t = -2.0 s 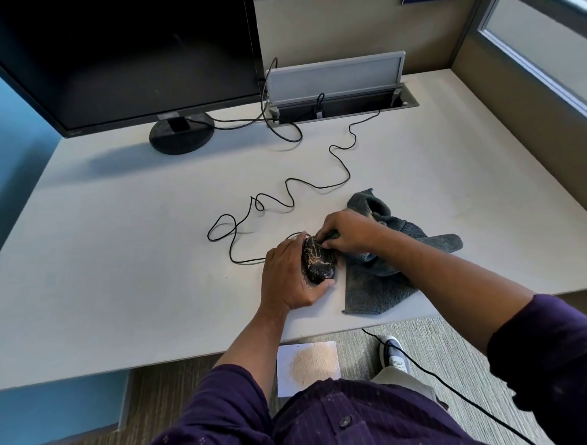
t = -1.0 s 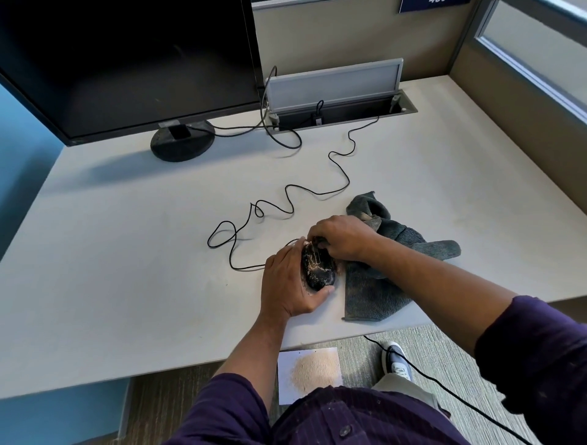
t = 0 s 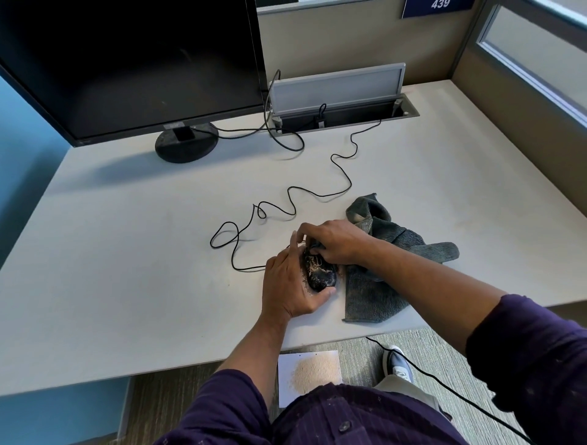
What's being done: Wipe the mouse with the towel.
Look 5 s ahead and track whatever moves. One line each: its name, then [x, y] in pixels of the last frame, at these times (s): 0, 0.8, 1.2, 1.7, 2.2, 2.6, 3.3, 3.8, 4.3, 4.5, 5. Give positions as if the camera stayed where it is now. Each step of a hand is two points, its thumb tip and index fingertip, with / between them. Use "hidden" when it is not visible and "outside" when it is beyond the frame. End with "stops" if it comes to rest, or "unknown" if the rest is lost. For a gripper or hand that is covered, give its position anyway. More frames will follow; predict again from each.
right hand: [314, 248]/[303, 232] [322, 243]/[306, 225] [325, 245]/[308, 232] [325, 248]/[311, 245] [329, 254]/[311, 253] [334, 259]/[319, 255] [332, 273]/[327, 267] [327, 258]/[324, 257] [331, 257]/[327, 257] [321, 266]/[315, 264] [314, 282]/[311, 279]

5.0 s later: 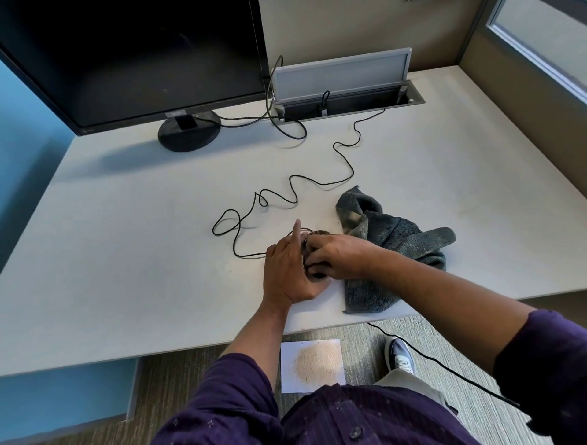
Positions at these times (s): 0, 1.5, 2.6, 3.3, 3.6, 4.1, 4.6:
right hand: [314, 268]/[311, 266] [321, 247]/[309, 247] [326, 245]/[319, 245] [331, 256]/[327, 253] [327, 257]/[320, 255] [324, 263]/[316, 262] [311, 233]/[306, 230]

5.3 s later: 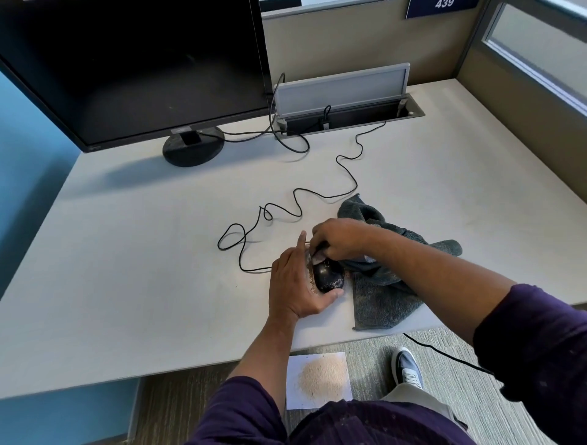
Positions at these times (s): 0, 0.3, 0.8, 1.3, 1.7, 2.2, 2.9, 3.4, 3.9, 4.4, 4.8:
right hand: [318, 256]/[313, 253] [316, 246]/[312, 246] [323, 250]/[316, 250] [322, 256]/[311, 257] [323, 257]/[313, 256] [332, 256]/[325, 253] [336, 251]/[331, 249] [335, 249]/[329, 248] [333, 253]/[325, 254] [339, 245]/[333, 243] [342, 255]/[337, 253]

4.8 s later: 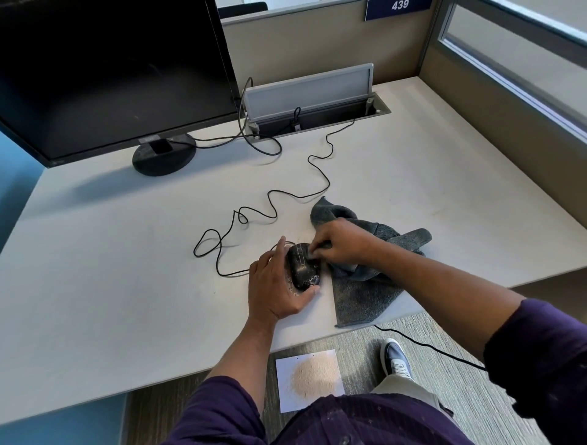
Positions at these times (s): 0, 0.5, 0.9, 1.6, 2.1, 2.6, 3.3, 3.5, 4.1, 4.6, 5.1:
right hand: [316, 252]/[311, 251] [312, 253]/[306, 251] [312, 254]/[305, 252] [300, 238]/[299, 236] [312, 252]/[302, 243] [322, 232]/[329, 222] [313, 247]/[329, 242] [305, 245]/[314, 236] [309, 242]/[305, 227] [306, 255]/[296, 250] [312, 258]/[299, 259]

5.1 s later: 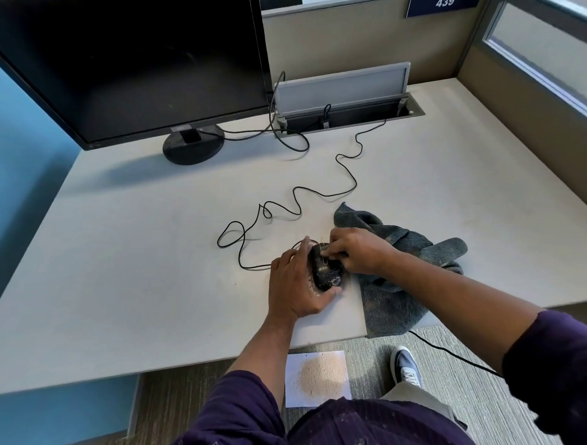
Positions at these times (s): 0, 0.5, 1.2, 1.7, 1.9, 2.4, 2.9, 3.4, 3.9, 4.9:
right hand: [336, 258]/[323, 258] [333, 259]/[324, 260] [323, 253]/[309, 255] [328, 251]/[318, 256] [327, 251]/[317, 256] [325, 250]/[315, 252] [331, 248]/[322, 247] [330, 245]/[323, 248] [338, 254]/[329, 252] [339, 256]/[328, 254]

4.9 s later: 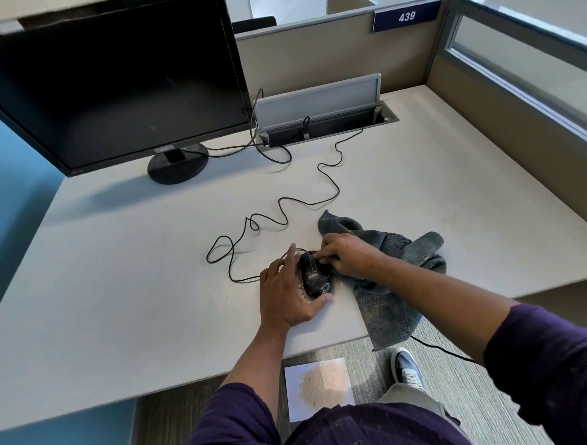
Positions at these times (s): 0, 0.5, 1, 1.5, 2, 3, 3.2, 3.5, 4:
dark gray towel: [385, 274] [390, 273] [396, 282] [396, 281] [396, 281] [391, 279] [391, 277] stops
right hand: [326, 262]/[316, 260] [340, 245]/[333, 243] [326, 256]/[320, 253] [325, 263]/[317, 262] [325, 266]/[317, 265] [320, 252]/[312, 255] [317, 249]/[309, 255] [314, 252]/[304, 259] [310, 258]/[301, 265]

